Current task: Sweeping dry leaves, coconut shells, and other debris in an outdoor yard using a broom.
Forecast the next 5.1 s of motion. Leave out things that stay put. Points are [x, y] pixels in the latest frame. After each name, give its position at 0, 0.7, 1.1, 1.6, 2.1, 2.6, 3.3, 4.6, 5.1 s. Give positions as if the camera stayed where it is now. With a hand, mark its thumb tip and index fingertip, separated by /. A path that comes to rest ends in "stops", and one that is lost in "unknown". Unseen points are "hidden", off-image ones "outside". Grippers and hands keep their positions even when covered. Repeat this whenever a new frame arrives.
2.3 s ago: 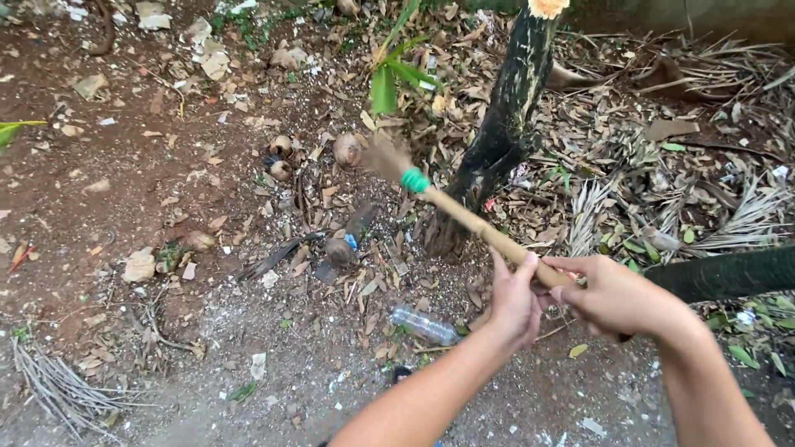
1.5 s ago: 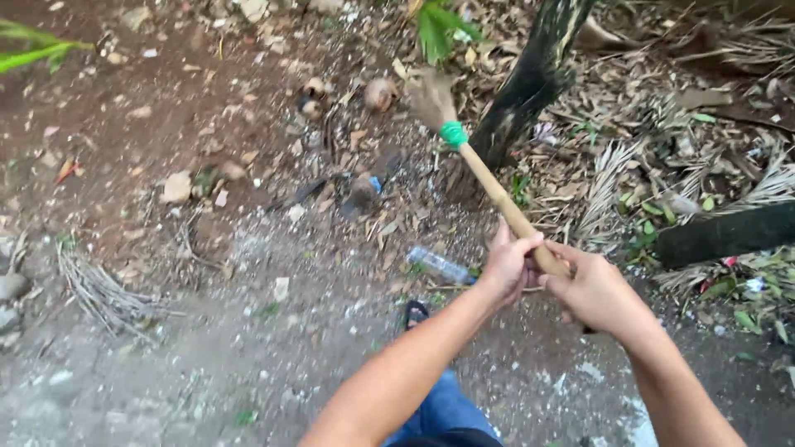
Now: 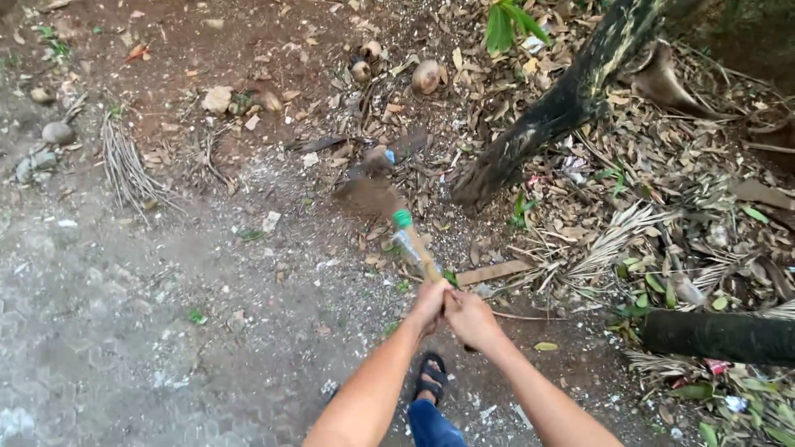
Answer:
bamboo-handled broom with green binding: [416, 246] [404, 254] [507, 199] [486, 220] [509, 182] [473, 260] [472, 419] [611, 380] [607, 405]
clear plastic bottle: [411, 251] [411, 251] [436, 250] [451, 263] [450, 232] [779, 167] stops
left hand: [447, 287]/[447, 281] [478, 246]/[481, 245] [546, 221]/[540, 215] [561, 204]/[537, 204] [559, 206]/[544, 191] [545, 307]/[495, 271] outside [616, 431]/[602, 400] outside/[631, 431]
right hand: [445, 311]/[440, 298] [506, 268]/[483, 253] [544, 243]/[551, 254] [608, 231]/[583, 212] [569, 240]/[572, 241] [555, 330]/[543, 318] outside outside outside

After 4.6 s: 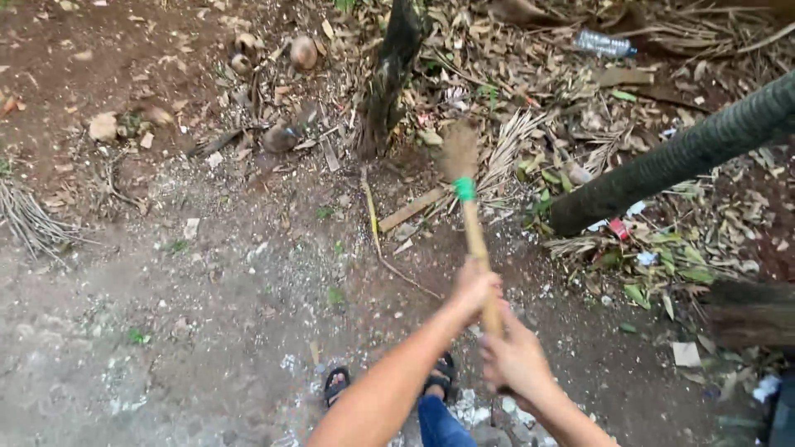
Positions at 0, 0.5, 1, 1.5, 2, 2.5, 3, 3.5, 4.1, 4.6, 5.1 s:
bamboo-handled broom with green binding: [475, 236] [444, 240] [528, 221] [482, 280] [518, 248] [449, 294] [553, 230] [619, 236] [648, 216] [627, 242] [599, 294]
thin curved yellowish stalk: [378, 242] [378, 242] [378, 242] [378, 242] [395, 192] [399, 199] [457, 157] hidden hidden hidden hidden
left hand: [497, 281]/[487, 263] [502, 278]/[482, 262] [555, 258]/[548, 247] [544, 312]/[516, 294] [565, 316]/[554, 297] [495, 316]/[485, 307] [584, 267]/[586, 272] [690, 249]/[695, 258] [712, 246]/[713, 258] [763, 277]/[778, 291] [660, 306]/[669, 314]
right hand: [481, 338]/[486, 307] [546, 361]/[527, 300] [576, 339]/[579, 292] [601, 383]/[569, 329] [586, 429]/[592, 362] [530, 399]/[516, 349] [603, 317]/[595, 296] outside/[750, 277] [784, 323]/[756, 282] outside [709, 375]/[691, 354]

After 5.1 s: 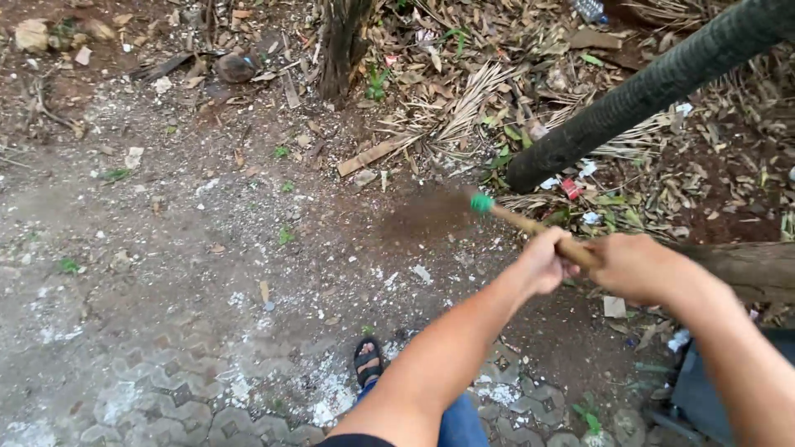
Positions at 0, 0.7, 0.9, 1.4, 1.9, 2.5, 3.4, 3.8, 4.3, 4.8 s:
bamboo-handled broom with green binding: [515, 220] [432, 190] [297, 221] [365, 204] [228, 227] [308, 210] [244, 228] [209, 249] [461, 157] [364, 155]
left hand: [568, 234]/[575, 242] [501, 218]/[508, 224] [358, 228]/[373, 237] [374, 255]/[380, 251] [281, 278]/[284, 271] [303, 298]/[310, 275] [308, 281]/[300, 270] [259, 282]/[266, 279] [448, 237]/[457, 253] [339, 210]/[351, 208]
right hand: [592, 279]/[583, 267] [535, 288]/[547, 275] [385, 272]/[389, 275] [354, 289]/[354, 288] [281, 302]/[277, 301] [287, 315]/[287, 321] [292, 321]/[292, 322] [258, 303]/[256, 304] [444, 256]/[440, 264] [378, 190]/[379, 193]

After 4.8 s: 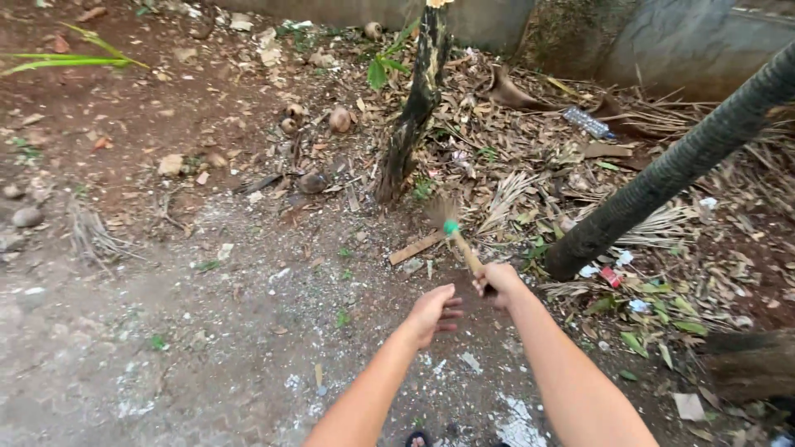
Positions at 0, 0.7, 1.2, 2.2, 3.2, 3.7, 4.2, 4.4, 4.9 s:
bamboo-handled broom with green binding: [462, 246] [434, 197] [445, 179] [405, 194] [395, 175] [396, 167] [268, 179] [202, 189] [149, 225]
left hand: [449, 290]/[455, 289] [409, 206]/[406, 206] [403, 163]/[407, 176] [403, 198]/[398, 197] [387, 205]/[374, 179] [373, 162]/[378, 152] [221, 191]/[217, 180] [180, 215]/[179, 216] [187, 239]/[195, 246]
right hand: [474, 275]/[475, 277] [413, 218]/[410, 212] [458, 242]/[456, 240] [388, 209]/[383, 217] [416, 174]/[411, 184] [440, 190]/[436, 203] [302, 208]/[298, 214] [239, 230]/[238, 236] [189, 234]/[191, 232]

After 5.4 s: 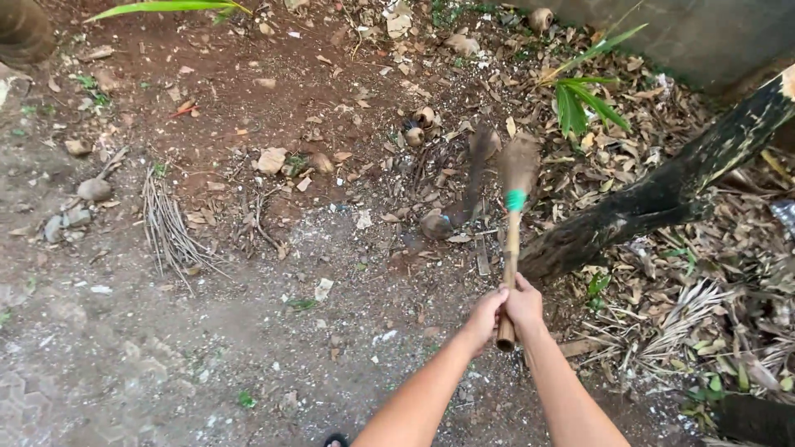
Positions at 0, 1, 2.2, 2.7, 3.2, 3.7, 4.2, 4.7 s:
bamboo-handled broom with green binding: [513, 233] [352, 246] [351, 221] [487, 190] [357, 170] [239, 243] [351, 212] [438, 233]
round brown hollow coconut shell: [488, 144] [488, 144] [488, 144] [477, 135] [398, 141] [398, 141] [398, 141] [430, 153]
long dark palm husk strip: [476, 171] [509, 153] stops
left hand: [500, 290]/[507, 298] [363, 270]/[372, 283] [389, 253]/[386, 244] [461, 245]/[473, 227] [375, 227]/[372, 212] [267, 262]/[271, 263] [361, 264]/[366, 252] [452, 270]/[453, 277]
right hand: [499, 287]/[503, 272] [375, 275]/[370, 268] [376, 249]/[374, 244] [466, 234]/[468, 226] [387, 238]/[385, 215] [265, 273]/[257, 266] [355, 285]/[366, 262] [438, 281]/[435, 278]

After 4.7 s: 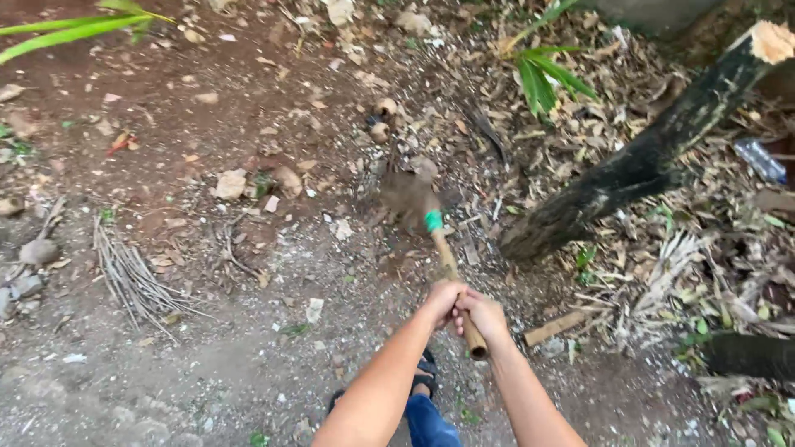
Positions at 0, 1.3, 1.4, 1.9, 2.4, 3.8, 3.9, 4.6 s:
bamboo-handled broom with green binding: [443, 252] [521, 247] [567, 240] [530, 154] [322, 143] [365, 164] [414, 173] [354, 159]
round brown hollow coconut shell: [422, 171] [449, 79] stops
long dark palm husk strip: [489, 134] [489, 134] [515, 139] [513, 113] stops
left hand: [465, 289]/[468, 296] [535, 284]/[538, 289] [567, 281]/[568, 282] [511, 227]/[509, 199] [346, 179]/[345, 171] [386, 203]/[391, 206] [420, 217]/[423, 218] [377, 210]/[378, 205]
right hand: [454, 305]/[450, 301] [529, 301]/[522, 288] [558, 297]/[553, 281] [493, 238]/[501, 220] [342, 192]/[342, 177] [380, 202]/[376, 193] [408, 218]/[407, 211] [372, 216]/[371, 205]

